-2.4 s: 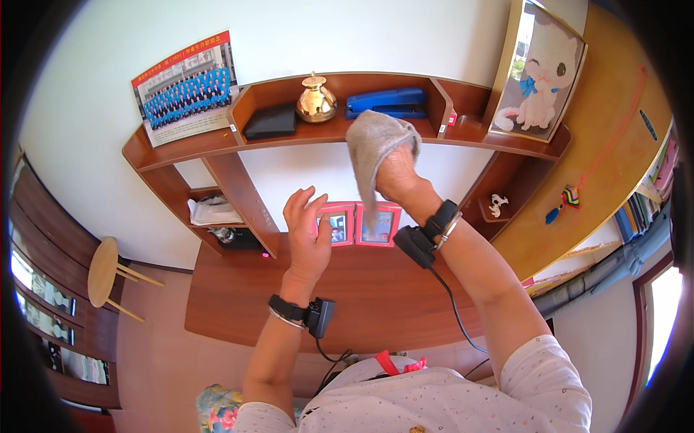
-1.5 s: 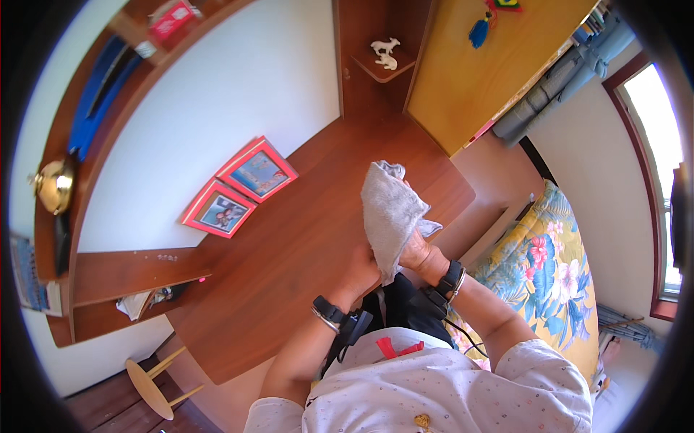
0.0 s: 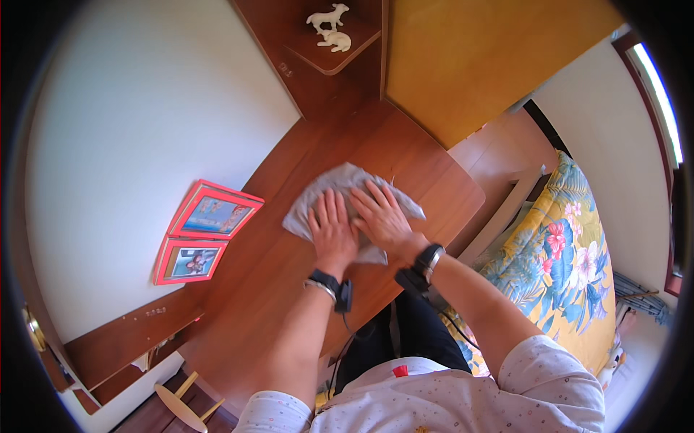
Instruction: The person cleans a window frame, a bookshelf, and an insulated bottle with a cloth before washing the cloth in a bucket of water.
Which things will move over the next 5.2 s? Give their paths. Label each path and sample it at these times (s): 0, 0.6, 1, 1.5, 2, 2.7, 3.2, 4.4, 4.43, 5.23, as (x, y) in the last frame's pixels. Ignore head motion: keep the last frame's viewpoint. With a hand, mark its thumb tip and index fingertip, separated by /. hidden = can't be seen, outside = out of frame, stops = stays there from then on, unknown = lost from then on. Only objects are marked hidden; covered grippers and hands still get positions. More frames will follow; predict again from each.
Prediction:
gray cloth: (347, 206) (352, 168) (347, 125) (418, 175) (320, 189) (324, 217) (304, 223) (267, 364) (269, 364) (361, 267)
left hand: (352, 219)/(337, 190) (365, 169)/(353, 139) (363, 126)/(351, 96) (439, 190)/(434, 162) (329, 185)/(303, 167) (341, 221)/(314, 206) (312, 215)/(285, 200) (277, 362)/(254, 358) (281, 361)/(257, 358) (371, 274)/(354, 250)
right hand: (356, 219)/(352, 194) (353, 170)/(363, 147) (340, 118)/(346, 99) (433, 192)/(439, 168) (316, 186)/(314, 164) (331, 229)/(319, 208) (300, 220)/(292, 199) (271, 375)/(259, 362) (276, 375)/(264, 361) (373, 263)/(366, 245)

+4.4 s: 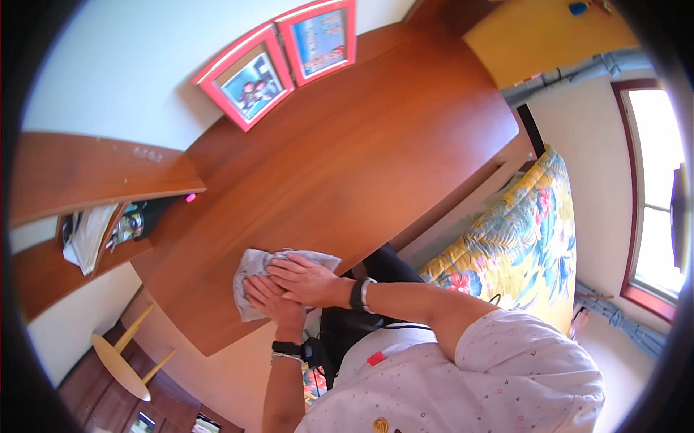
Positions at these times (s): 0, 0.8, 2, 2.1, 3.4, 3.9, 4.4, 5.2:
gray cloth: (275, 278) (422, 159) (234, 173) (236, 178) (190, 254) (156, 260) (159, 260) (262, 268)
left hand: (288, 279)/(258, 270) (432, 167)/(421, 140) (249, 173)/(225, 157) (251, 180)/(228, 164) (199, 259)/(178, 246) (161, 264)/(143, 251) (168, 272)/(148, 262) (287, 275)/(263, 257)
right hand: (285, 293)/(271, 273) (432, 159)/(430, 140) (239, 168)/(224, 158) (243, 176)/(227, 166) (195, 255)/(179, 245) (156, 264)/(142, 248) (159, 271)/(145, 260) (278, 272)/(260, 258)

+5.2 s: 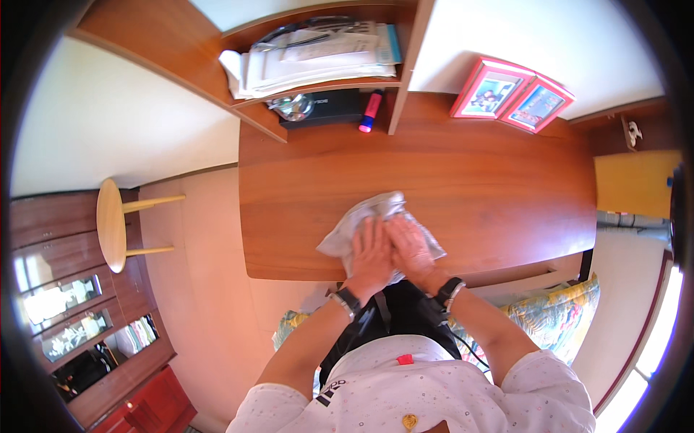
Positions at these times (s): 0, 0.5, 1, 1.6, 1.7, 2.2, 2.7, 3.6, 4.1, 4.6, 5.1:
gray cloth: (378, 232) (399, 225) (283, 198) (337, 234) (340, 235) (336, 142) (348, 130) (153, 47) (209, 28) (217, 54) outside
left hand: (393, 251)/(384, 223) (404, 247)/(400, 215) (284, 219)/(270, 187) (333, 259)/(334, 223) (323, 231)/(324, 198) (302, 136)/(303, 124) (305, 126)/(314, 122) (154, 106)/(182, 76) (138, 68)/(183, 38) (153, 45)/(189, 25) (170, 28)/(197, 19)
right hand: (393, 243)/(388, 222) (405, 230)/(415, 208) (275, 200)/(279, 177) (337, 255)/(351, 227) (322, 253)/(344, 223) (347, 144)/(347, 125) (331, 120)/(333, 105) (159, 65)/(175, 20) (208, 3)/(207, 20) (213, 54)/(218, 32) unknown

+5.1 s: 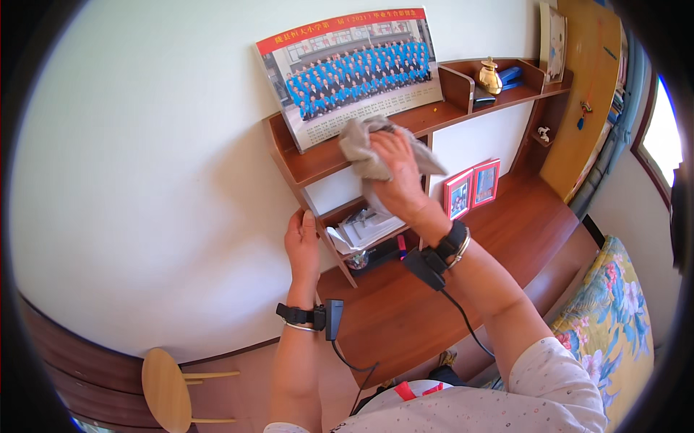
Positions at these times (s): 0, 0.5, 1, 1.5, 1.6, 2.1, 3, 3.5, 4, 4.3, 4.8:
gray cloth: (377, 155) (367, 162) (436, 134) (324, 202) (314, 190) (260, 152) (369, 234) (335, 373) outside outside outside
left hand: (307, 210)/(309, 206) (307, 210)/(307, 207) (304, 212)/(303, 208) (311, 215)/(303, 203) (311, 215)/(304, 204) (312, 212)/(309, 206) (321, 220)/(324, 223) (300, 383)/(312, 372) outside outside outside
right hand: (368, 163)/(365, 140) (369, 157)/(362, 144) (444, 112)/(438, 106) (341, 168)/(322, 160) (340, 148)/(319, 137) (257, 136)/(260, 137) (368, 194)/(350, 191) (312, 347)/(302, 361) outside outside outside

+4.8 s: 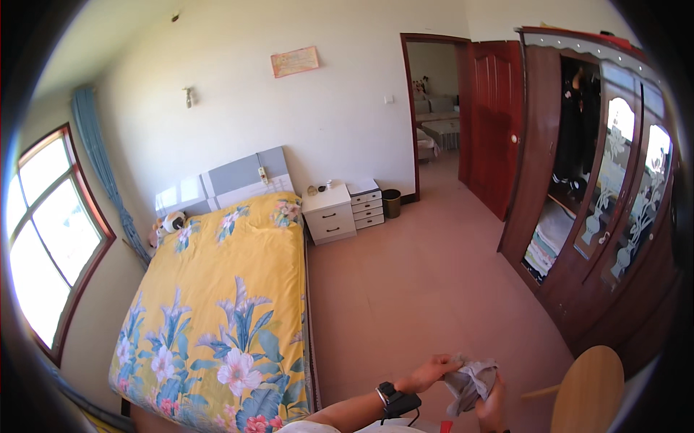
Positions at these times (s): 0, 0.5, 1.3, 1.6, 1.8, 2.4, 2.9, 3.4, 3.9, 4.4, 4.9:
gray cloth: (471, 383) (457, 338) (440, 253) (448, 227) (455, 214) (454, 194) (446, 180) (450, 161) (448, 157) (440, 150) (436, 143)
left hand: (458, 361)/(459, 366) (435, 324)/(440, 327) (417, 244)/(423, 243) (425, 219)/(432, 219) (433, 206)/(441, 208) (442, 181)/(444, 186) (433, 173)/(435, 175) (438, 160)/(439, 161) (442, 152)/(441, 157) (432, 147)/(432, 149) (428, 142)/(429, 146)
right hand: (489, 371)/(482, 363) (475, 322)/(465, 320) (450, 238)/(442, 239) (454, 214)/(447, 216) (460, 205)/(454, 207) (461, 188)/(456, 189) (452, 175)/(448, 175) (455, 157)/(452, 158) (455, 155)/(452, 155) (445, 148)/(442, 149) (439, 141)/(437, 142)

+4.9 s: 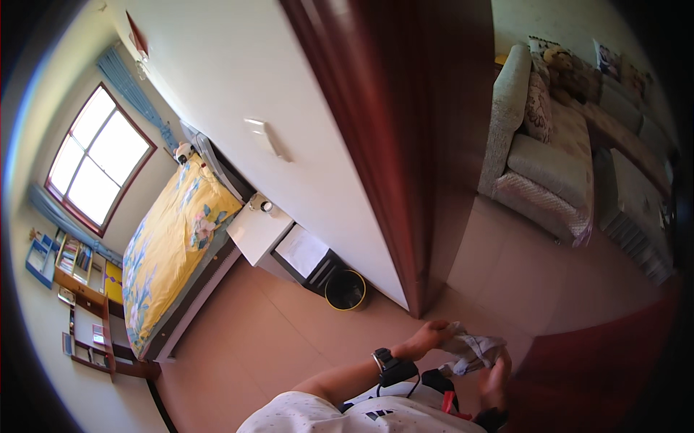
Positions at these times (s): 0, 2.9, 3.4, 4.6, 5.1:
gray cloth: (470, 351) (627, 194) (645, 195) hidden hidden
left hand: (456, 328)/(458, 329) (622, 167)/(624, 173) (635, 168)/(638, 178) unknown
right hand: (491, 349)/(486, 344) (642, 216)/(638, 214) (662, 207)/(657, 203) unknown

